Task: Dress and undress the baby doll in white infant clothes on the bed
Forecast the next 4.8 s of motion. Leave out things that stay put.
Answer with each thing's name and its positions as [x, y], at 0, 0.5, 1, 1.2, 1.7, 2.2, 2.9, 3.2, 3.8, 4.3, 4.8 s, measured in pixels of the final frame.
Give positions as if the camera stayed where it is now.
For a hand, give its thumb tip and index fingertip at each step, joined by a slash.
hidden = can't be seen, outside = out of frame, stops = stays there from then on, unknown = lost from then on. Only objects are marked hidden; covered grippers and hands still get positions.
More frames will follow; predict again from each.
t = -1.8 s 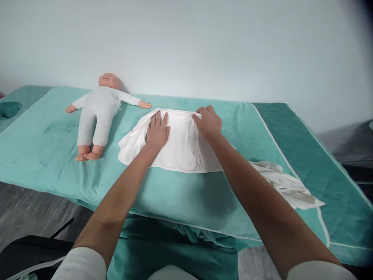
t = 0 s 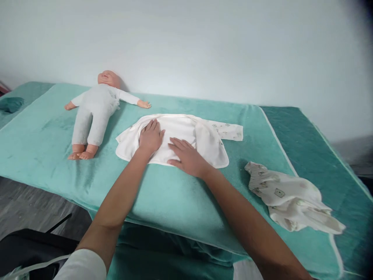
left hand: [163, 130]/[159, 123] [158, 124]/[156, 117] [127, 132]/[133, 125] [122, 137]/[121, 136] [111, 125]/[111, 121] [150, 161]/[144, 162] [144, 156]/[142, 162] [143, 155]/[141, 162] [143, 155]/[138, 164] stops
right hand: [168, 159]/[167, 144] [165, 163]/[170, 163] [169, 154]/[168, 154] [156, 150]/[158, 138] [141, 131]/[146, 125] [144, 129]/[152, 120] [178, 135]/[185, 126] [177, 155]/[182, 141] [200, 171]/[192, 165] [207, 167]/[200, 169] [212, 168]/[203, 170]

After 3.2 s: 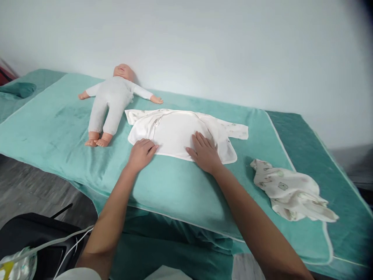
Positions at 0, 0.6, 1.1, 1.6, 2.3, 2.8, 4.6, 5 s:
baby doll: [114, 93] [114, 93] [114, 93] [114, 93] [114, 93] [114, 93] [116, 99] [133, 91]
left hand: [158, 146]/[154, 152] [157, 145]/[151, 153] [156, 145]/[150, 153] [156, 145]/[150, 153] [156, 144]/[150, 152] [156, 144]/[150, 152] [106, 99]/[112, 102] [120, 97]/[126, 97]
right hand: [188, 148]/[192, 136] [210, 164]/[203, 158] [217, 160]/[209, 162] [222, 162]/[212, 163] [170, 136]/[174, 125] [170, 124]/[175, 116] [121, 75]/[127, 79] [142, 63]/[149, 66]

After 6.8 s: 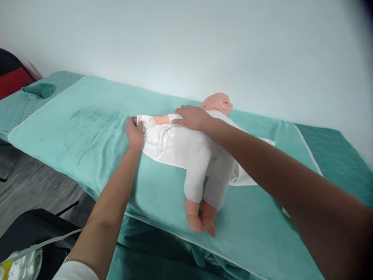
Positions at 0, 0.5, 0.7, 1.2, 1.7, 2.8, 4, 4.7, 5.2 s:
baby doll: [211, 143] [216, 143] [217, 144] [214, 141] [214, 141] [216, 139] [201, 130] [203, 131] [205, 131]
white printed baby shirt: [186, 148] [188, 147] [188, 147] [185, 148] [184, 149] [190, 148] [204, 147] [198, 139] [202, 142]
left hand: [140, 123]/[138, 119] [168, 127]/[165, 125] [162, 123]/[163, 125] [158, 120]/[158, 124] [161, 120]/[160, 126] [178, 129]/[177, 130] [184, 112]/[184, 115] [198, 141]/[200, 144] [215, 128]/[218, 127]
right hand: [172, 120]/[176, 118] [177, 117]/[182, 116] [176, 121]/[182, 119] [175, 126]/[182, 124] [174, 126]/[182, 124] [241, 126]/[240, 125] [219, 134]/[217, 119] [217, 133]/[217, 122] [253, 132]/[250, 130]

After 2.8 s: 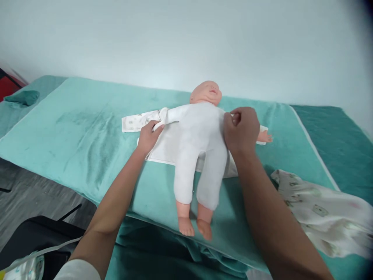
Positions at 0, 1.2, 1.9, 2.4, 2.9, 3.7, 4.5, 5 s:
baby doll: [202, 132] [184, 125] [185, 126] [186, 126] [180, 126] [171, 122] [177, 130] [177, 130]
white printed baby shirt: [181, 143] [198, 143] [191, 136] [197, 137] [200, 141] [199, 139] [186, 128] [179, 129]
left hand: [162, 126]/[162, 127] [166, 108]/[165, 110] [179, 137]/[182, 139] [196, 122]/[200, 120] [219, 122]/[226, 119] [210, 112]/[212, 114] [181, 99]/[185, 98] [156, 141]/[158, 135]
right hand: [225, 116]/[225, 115] [201, 127]/[202, 112] [201, 126]/[203, 115] [239, 121]/[237, 119] [250, 133]/[249, 128] [278, 110]/[250, 123] [214, 152]/[202, 136] [184, 159]/[189, 150]

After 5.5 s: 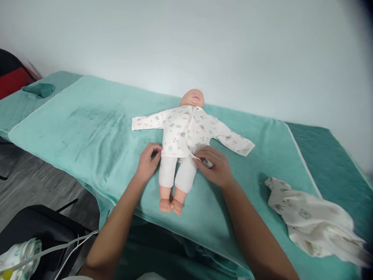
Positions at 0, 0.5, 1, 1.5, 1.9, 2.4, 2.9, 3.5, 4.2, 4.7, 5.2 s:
baby doll: [184, 134] [184, 134] [184, 134] [184, 134] [184, 134] [184, 134] [186, 132] [196, 120] [191, 124] stops
white printed baby shirt: [186, 131] [193, 134] [196, 133] [203, 132] [200, 132] [203, 132] [195, 133] [206, 119] [200, 120] [199, 120] [207, 133]
left hand: [160, 152]/[163, 151] [167, 154]/[169, 147] [155, 149]/[156, 152] [168, 156]/[171, 148] [170, 150]/[174, 148] [175, 156]/[177, 155] [170, 130]/[171, 128] [183, 124]/[181, 114] [154, 121]/[152, 119] [145, 116]/[145, 115] [160, 133]/[159, 126]
right hand: [195, 159]/[195, 160] [198, 151]/[199, 157] [203, 147]/[202, 153] [191, 151]/[191, 144] [182, 156]/[186, 147] [192, 157]/[193, 161] [209, 136]/[207, 142] [214, 130]/[210, 124] [239, 134]/[235, 129] [255, 134]/[248, 129] [232, 163]/[240, 150]

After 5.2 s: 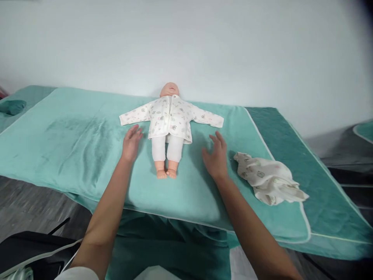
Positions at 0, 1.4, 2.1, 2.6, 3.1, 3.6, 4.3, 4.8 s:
white printed baby pants: [269, 180] [169, 152] [149, 156] [154, 162] [149, 157] [151, 154] [149, 156] [153, 150]
left hand: [141, 132]/[139, 126] [158, 152]/[147, 146] [145, 131]/[151, 119] [145, 135]/[138, 125] [130, 154]/[147, 128] [144, 133]/[146, 123] [134, 116]/[151, 125] [161, 166]/[159, 154]
right hand: [205, 148]/[210, 136] [165, 136]/[155, 124] [132, 120]/[160, 123] [129, 155]/[157, 142] unknown

